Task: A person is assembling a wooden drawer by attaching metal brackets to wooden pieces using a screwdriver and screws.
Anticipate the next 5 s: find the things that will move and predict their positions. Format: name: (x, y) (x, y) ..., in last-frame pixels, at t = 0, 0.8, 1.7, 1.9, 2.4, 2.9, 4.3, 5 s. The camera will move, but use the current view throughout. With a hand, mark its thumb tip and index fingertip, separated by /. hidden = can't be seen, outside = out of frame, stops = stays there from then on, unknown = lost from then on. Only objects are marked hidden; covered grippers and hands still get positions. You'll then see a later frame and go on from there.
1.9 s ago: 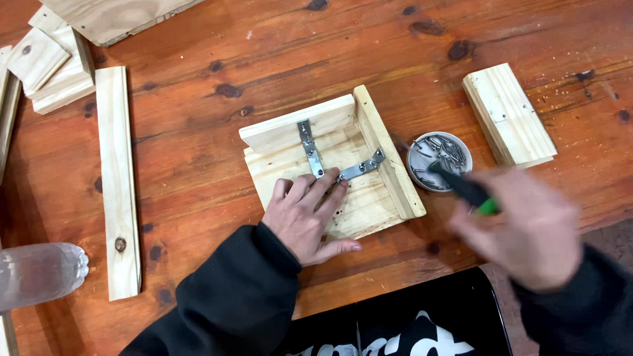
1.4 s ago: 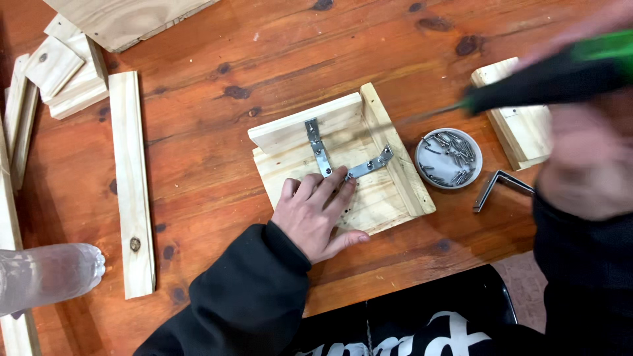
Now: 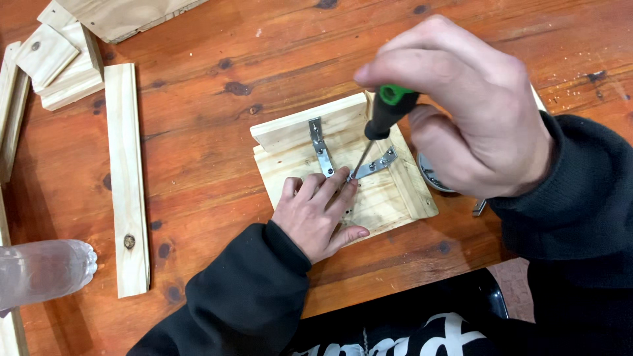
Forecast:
green and black screwdriver: (379, 126) (376, 126) (396, 136) (397, 140) (381, 146) (384, 120) (393, 111) (394, 134)
right hand: (431, 93)/(366, 75) (414, 97)/(345, 76) (397, 146)/(431, 74) (418, 142)/(441, 96) (378, 155)/(426, 99) (364, 136)/(407, 68) (369, 140)/(408, 73) (367, 151)/(421, 96)

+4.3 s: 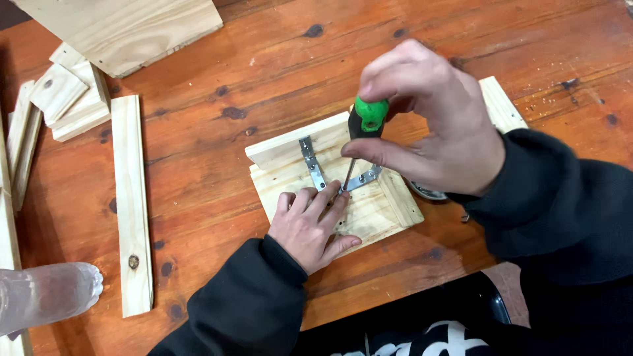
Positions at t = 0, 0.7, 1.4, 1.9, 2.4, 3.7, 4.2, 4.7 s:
green and black screwdriver: (361, 129) (363, 149) (362, 130) (362, 160) (352, 165) (503, 141) (465, 213) (422, 214)
left hand: (361, 240)/(346, 194) (362, 238)/(347, 194) (362, 239)/(347, 195) (362, 239)/(347, 196) (362, 238)/(347, 194) (351, 247)/(348, 200) (348, 239)/(346, 193) (349, 239)/(347, 192)
right hand: (347, 154)/(372, 96) (345, 165)/(383, 115) (342, 141)/(367, 87) (362, 164)/(376, 119) (351, 176)/(368, 131) (524, 132)/(629, 91) (453, 227)/(490, 238) (415, 225)/(431, 234)

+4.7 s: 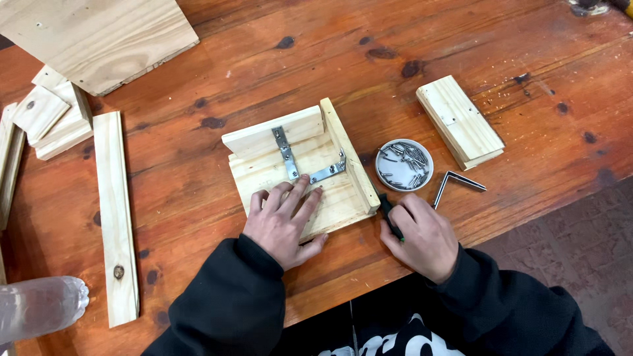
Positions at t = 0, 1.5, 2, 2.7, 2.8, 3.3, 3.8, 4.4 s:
green and black screwdriver: (386, 206) (382, 193) stops
small wooden board with drilled holes: (462, 121) (462, 121) (462, 121) (462, 121) (466, 117) (494, 134) (336, 250) (317, 260)
left hand: (324, 235)/(319, 191) (319, 203)/(310, 173) (322, 200)/(313, 170) (437, 212)/(427, 194) (450, 208)/(441, 191) (444, 226)/(447, 181) (330, 294)/(312, 222) (303, 297)/(290, 258)
right hand: (385, 218)/(399, 226) (387, 211)/(398, 208) (401, 215)/(413, 215) (459, 158)/(502, 132) (461, 156)/(502, 130) (515, 177)/(572, 134) (378, 274)/(381, 227) (358, 237)/(360, 220)

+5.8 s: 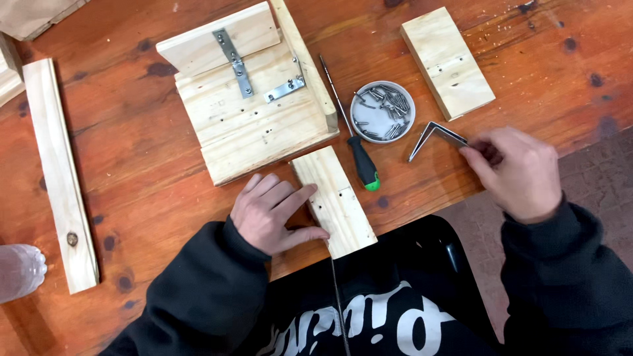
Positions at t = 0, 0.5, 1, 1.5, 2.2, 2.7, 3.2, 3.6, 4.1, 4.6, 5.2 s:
metal L-bracket: (434, 128) (380, 187) (339, 195) stops
small metal screw: hidden hidden hidden hidden hidden hidden hidden hidden hidden (348, 134) (339, 191)
left hand: (332, 235)/(312, 187) (330, 231)/(306, 190) (321, 221)/(313, 203) (321, 223)/(313, 205) (321, 221)/(312, 203) (319, 220)/(313, 203) (319, 219)/(316, 203) (321, 219)/(313, 200) (311, 200)/(309, 190) (309, 196)/(308, 187) (332, 250)/(329, 210)
right hand: (464, 149)/(475, 147) (405, 157)/(407, 159) (357, 190)/(354, 165) (361, 193)/(348, 172) (361, 197)/(350, 176) (360, 193)/(347, 172) (365, 191)/(352, 172) (375, 181)/(364, 159) (379, 132)/(372, 127) (361, 128)/(352, 132) (345, 191)/(335, 188)

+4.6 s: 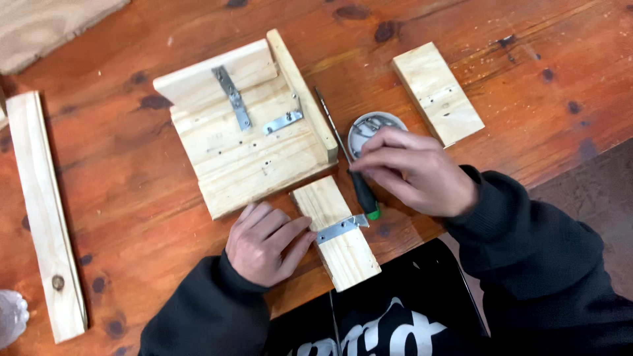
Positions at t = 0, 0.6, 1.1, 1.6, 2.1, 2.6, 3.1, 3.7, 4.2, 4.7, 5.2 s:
green and black screwdriver: (356, 176) (356, 176) (356, 176) (356, 176) (356, 176) (355, 173) (447, 153) (407, 192) (413, 193) (405, 202) (405, 224)
small metal screw: (350, 170) (342, 225) (338, 225) (338, 225) (343, 225) stops
left hand: (312, 231)/(310, 222) (338, 286)/(331, 243) (337, 283)/(331, 242) (336, 283)/(332, 242) (339, 286)/(332, 243) (340, 274)/(336, 230) (343, 281)/(339, 226) stops
right hand: (363, 164)/(353, 168) (347, 224)/(338, 222) (345, 225)/(334, 214) (341, 226)/(333, 216) (349, 254)/(339, 214) (362, 214)/(363, 173) (498, 161)/(544, 130) (460, 181)/(494, 124) (475, 178)/(468, 142) (468, 191)/(455, 163) (398, 228)/(484, 205)

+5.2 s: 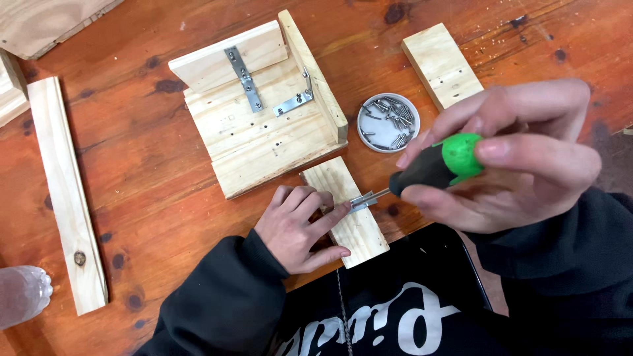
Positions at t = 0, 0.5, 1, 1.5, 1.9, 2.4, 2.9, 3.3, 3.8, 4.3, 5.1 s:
green and black screwdriver: (413, 178) (389, 198) (385, 169) (379, 178) (371, 169) (368, 165) (366, 189) (369, 192) (367, 192) (354, 199) (402, 201)
metal L-bracket: (362, 202) (359, 203) (361, 201) (357, 202) (359, 203) (361, 201) (356, 203) (352, 205) (351, 205) (340, 212) (351, 208)
small metal screw: (352, 203) (352, 202) (352, 202) (351, 203) (353, 203) (352, 198) (349, 199) (347, 200) (347, 200) (353, 207) (364, 221)
right hand: (406, 186)/(490, 152) (373, 212)/(423, 199) (367, 192)/(423, 141) (364, 196)/(409, 145) (360, 181)/(389, 130) (383, 181)/(385, 133) (349, 203)/(368, 190) (353, 205)/(372, 180) (358, 205)/(383, 177) (355, 204)/(353, 198) (397, 230)/(416, 184)

